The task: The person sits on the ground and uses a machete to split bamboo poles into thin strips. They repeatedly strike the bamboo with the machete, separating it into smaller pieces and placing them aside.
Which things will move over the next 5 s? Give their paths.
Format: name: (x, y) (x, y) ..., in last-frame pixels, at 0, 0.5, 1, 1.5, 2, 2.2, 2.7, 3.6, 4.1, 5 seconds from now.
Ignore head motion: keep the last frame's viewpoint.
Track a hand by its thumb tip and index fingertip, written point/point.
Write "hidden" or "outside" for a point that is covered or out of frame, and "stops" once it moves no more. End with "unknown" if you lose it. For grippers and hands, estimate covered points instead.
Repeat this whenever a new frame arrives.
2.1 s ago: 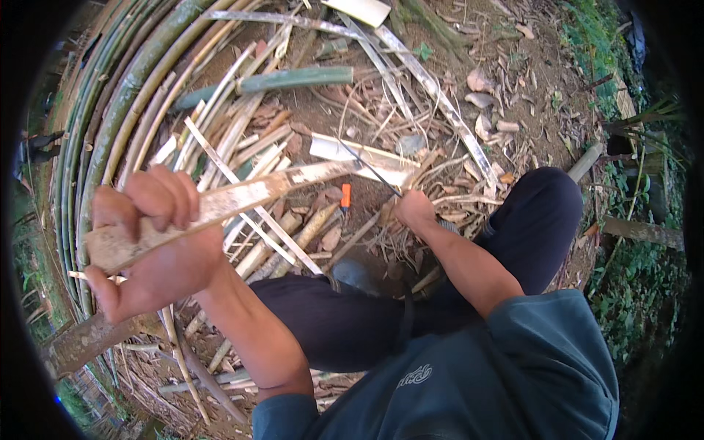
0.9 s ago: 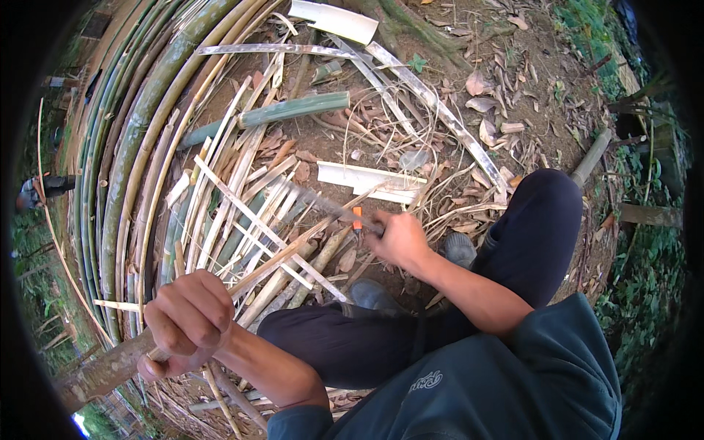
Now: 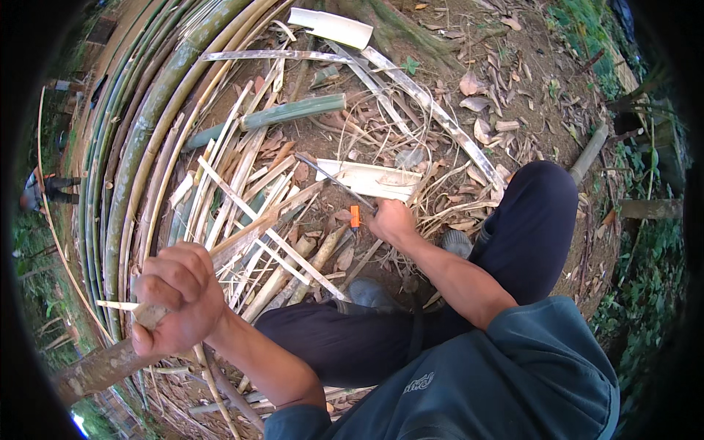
machete with holes in the blade: (347, 190) (370, 188) (382, 191) (295, 205) (281, 186) (355, 178) (304, 162) (312, 161) (371, 182) (379, 186)
narrow bamboo slat: (259, 227) (250, 223) (245, 227) (239, 219) (224, 197) (213, 197) (213, 185) (222, 174) (218, 191) (199, 218)
left hand: (134, 330)/(176, 312) (119, 314)/(155, 297) (120, 311)/(154, 293) (105, 290)/(148, 269) (89, 223)/(138, 223) (92, 211)/(135, 209) (100, 178)/(135, 174) (106, 155)/(140, 168) (104, 186)/(144, 195) (97, 232)/(117, 218)
right hand: (374, 218)/(381, 211) (388, 212)/(394, 209) (401, 214)/(407, 212) (330, 231)/(340, 218) (324, 220)/(338, 208) (368, 205)/(380, 200) (336, 200)/(344, 192) (342, 198)/(354, 200) (389, 209)/(400, 206) (393, 212)/(404, 210)

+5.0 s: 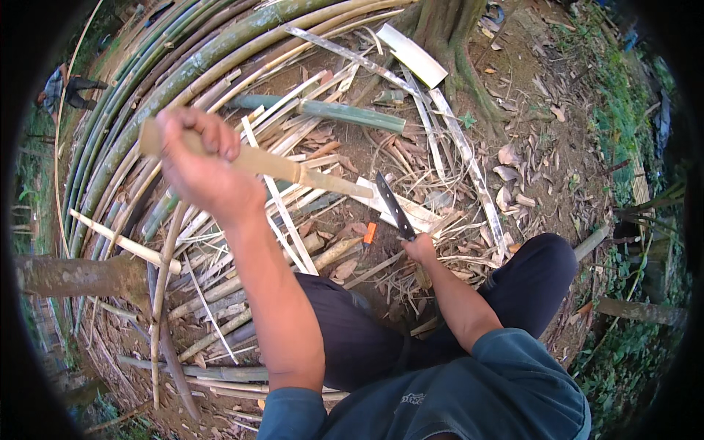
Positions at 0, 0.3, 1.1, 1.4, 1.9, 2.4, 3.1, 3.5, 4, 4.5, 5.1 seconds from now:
machete with holes in the blade: (398, 216) (398, 209) (414, 219) (414, 219) (414, 219) (414, 219) (414, 219) (414, 219) (420, 208) outside hidden
narrow bamboo slat: (275, 167) (270, 177) (575, 159) (544, 197) stops
wide bamboo slat: (473, 167) (473, 167) (473, 167) (473, 167) (473, 167) (475, 158) (291, 195) (248, 202) (295, 156) (354, 126) (332, 115)
left hand: (160, 119)/(191, 118) (87, 242)/(157, 232) (421, 252)/(428, 212) (335, 277)/(340, 237) (330, 279)/(342, 238) (344, 289)/(344, 252) (191, 171)/(227, 129) (201, 200)/(221, 179) (285, 149)/(271, 123) (372, 132)/(359, 126) (336, 119)/(323, 108)
right hand: (401, 243)/(410, 245) (393, 236)/(415, 226) (570, 181)/(580, 162) (539, 218)/(546, 215) (511, 224)/(522, 216) (500, 226)/(503, 223) (420, 242)/(426, 233) (425, 249)/(441, 237) (438, 238)/(443, 228) (565, 139)/(556, 101) unknown

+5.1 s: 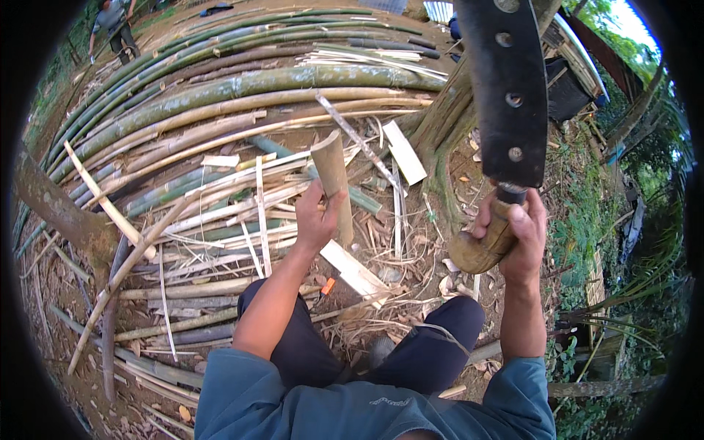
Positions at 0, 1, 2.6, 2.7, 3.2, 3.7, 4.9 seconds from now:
machete with holes in the blade: (512, 132) (423, 137) (402, 124) (452, 109) (429, 101) (402, 112) (370, 128)
wide bamboo slat: (336, 187) (343, 176) (361, 175) (371, 160) (379, 166) (369, 179) (370, 156)
left hand: (343, 193)/(337, 183) (347, 189)/(338, 181) (354, 193)/(344, 178) (336, 190)/(310, 157) (269, 188)/(274, 176) (283, 157)/(294, 158) (352, 83)/(339, 97)
right hand: (514, 204)/(500, 178) (426, 202)/(430, 192) (413, 182)/(423, 172) (443, 163)/(448, 154) (436, 165)/(447, 165) (410, 156)/(419, 161) (416, 167)/(420, 160)

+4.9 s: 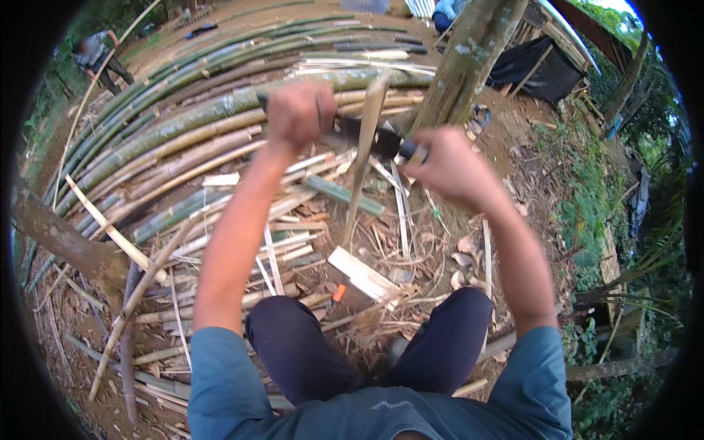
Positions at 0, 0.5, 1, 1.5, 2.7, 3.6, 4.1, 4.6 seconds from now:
machete with holes in the blade: (357, 132) (355, 189) (361, 188) (358, 168) (400, 119) (366, 232) (354, 242) (356, 252)
wide bamboo slat: (363, 159) (367, 173) (370, 174) (386, 152) (433, 125) (397, 193) (299, 215) (316, 228)
left hand: (334, 88)/(323, 105) (347, 170)/(343, 174) (256, 169)/(273, 153) (209, 204)/(224, 199) (206, 208)/(220, 209) (213, 211)/(228, 215) (273, 195)/(257, 168) (284, 197)/(293, 204)
right hand: (410, 165)/(414, 158) (381, 213)/(393, 205) (385, 222)/(392, 218) (391, 204)/(399, 199) (384, 174)/(390, 170) (372, 264)/(381, 257) (356, 263)/(365, 256) (358, 271)/(360, 266)

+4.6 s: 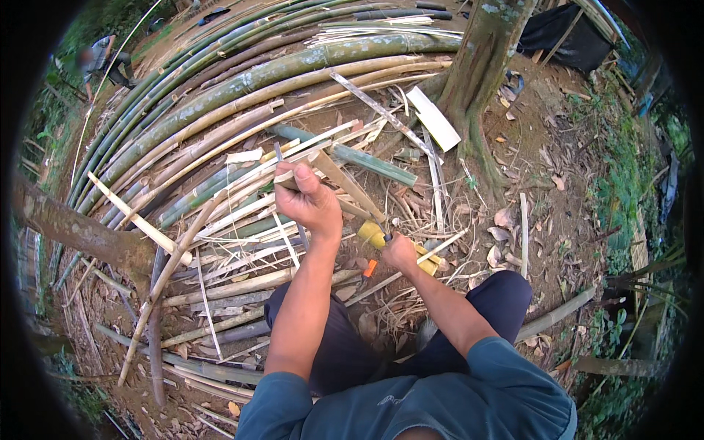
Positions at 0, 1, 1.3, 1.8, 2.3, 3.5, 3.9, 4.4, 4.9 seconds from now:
machete with holes in the blade: (386, 225) (389, 210) (412, 206) (391, 222) (350, 223) (364, 219) (362, 222) (345, 229) (324, 233)
wide bamboo slat: (336, 200) (310, 206) (316, 216) (336, 213) (362, 201) (374, 191) (383, 202) (379, 224) (373, 222)
left hand: (297, 168)/(310, 175) (205, 189)/(248, 196) (202, 188)/(251, 201) (249, 175)/(283, 190) (301, 145)/(313, 168) (303, 124)/(312, 154) (314, 159)/(320, 185) (268, 178)/(298, 206) (288, 191)/(301, 206)
right hand: (388, 245)/(391, 240) (392, 246)/(400, 244) (408, 246)/(415, 241) (394, 262)/(402, 260) (373, 269)/(380, 263) (374, 258)/(380, 254) (378, 267)/(382, 260) (371, 279)/(374, 265) (367, 283)/(374, 273)

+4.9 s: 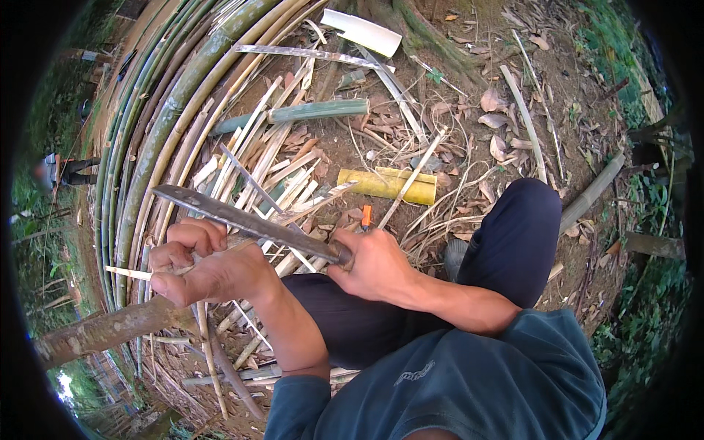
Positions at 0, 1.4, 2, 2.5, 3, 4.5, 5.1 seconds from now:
machete with holes in the blade: (269, 231) (346, 189) (332, 198) (364, 195) (382, 186) (280, 220) (358, 188)
wide bamboo slat: (269, 225) (252, 221) (250, 219) (244, 217) (253, 221) (261, 232) (262, 226)
left hand: (144, 281)/(188, 259) (122, 271)/(161, 258) (119, 266)/(155, 259) (118, 255)/(154, 246) (149, 272)/(181, 256) (143, 322)/(185, 283) (128, 288)/(170, 276)
right hand: (338, 260)/(345, 243) (371, 212)/(376, 204) (367, 224)/(370, 213) (388, 223)/(396, 219) (388, 214)/(397, 214) (338, 242)/(337, 220) (374, 219)/(378, 215)

